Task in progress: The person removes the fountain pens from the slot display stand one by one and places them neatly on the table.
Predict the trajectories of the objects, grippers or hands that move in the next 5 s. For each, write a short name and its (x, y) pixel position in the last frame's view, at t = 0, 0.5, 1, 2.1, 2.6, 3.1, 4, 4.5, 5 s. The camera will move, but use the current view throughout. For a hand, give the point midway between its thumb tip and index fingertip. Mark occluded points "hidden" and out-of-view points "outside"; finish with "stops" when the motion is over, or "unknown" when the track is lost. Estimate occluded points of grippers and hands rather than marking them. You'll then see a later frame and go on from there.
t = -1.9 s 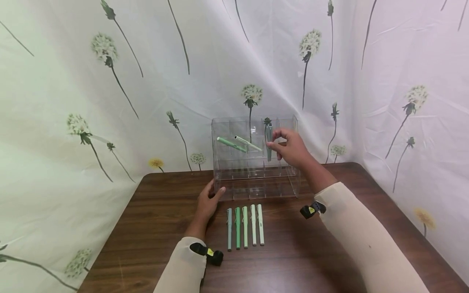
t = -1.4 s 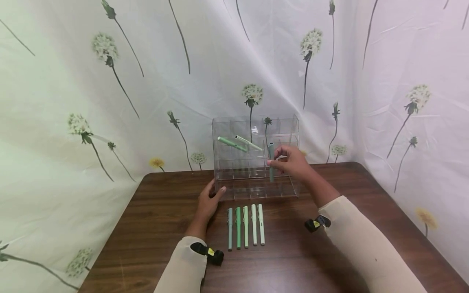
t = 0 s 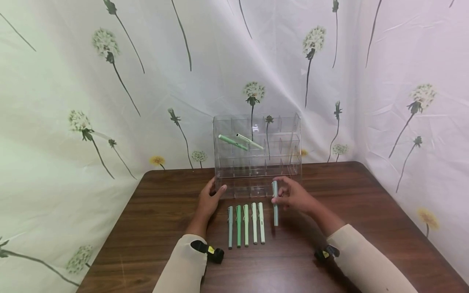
blue-gray fountain pen: (276, 203) (274, 212) (273, 216) (269, 222) stops
right hand: (263, 190) (261, 199) (261, 202) (256, 209) (256, 208) (258, 208) (254, 161) (244, 143) (241, 139)

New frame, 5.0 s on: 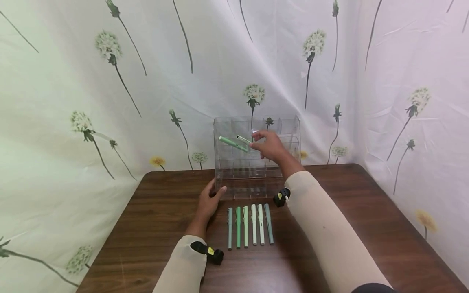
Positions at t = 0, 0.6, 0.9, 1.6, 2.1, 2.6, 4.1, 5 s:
pale whitish-green fountain pen: (250, 143) (250, 143) (250, 143) (252, 140) (254, 136) (260, 127) (275, 164) (280, 194)
right hand: (241, 141) (236, 144) (237, 144) (239, 140) (241, 134) (246, 126) (265, 162) (269, 179)

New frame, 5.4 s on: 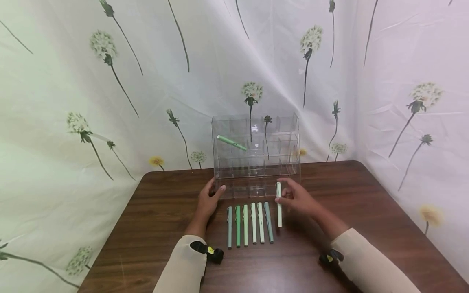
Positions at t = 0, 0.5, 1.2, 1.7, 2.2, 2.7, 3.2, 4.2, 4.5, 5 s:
pale whitish-green fountain pen: (279, 204) (278, 214) (276, 220) (276, 221) (277, 223) stops
right hand: (267, 190) (265, 200) (263, 206) (262, 209) (263, 208) (261, 204) (261, 194) (241, 158) (235, 148) (228, 141)

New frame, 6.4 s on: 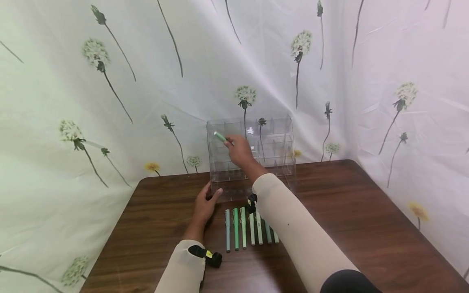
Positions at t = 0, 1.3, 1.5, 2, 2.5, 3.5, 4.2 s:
mint green fountain pen: (226, 142) (239, 122) (240, 131) (251, 160) (266, 183) (282, 216) (282, 221)
right hand: (214, 140) (236, 106) (233, 114) (239, 144) (253, 169) (268, 203) (268, 208)

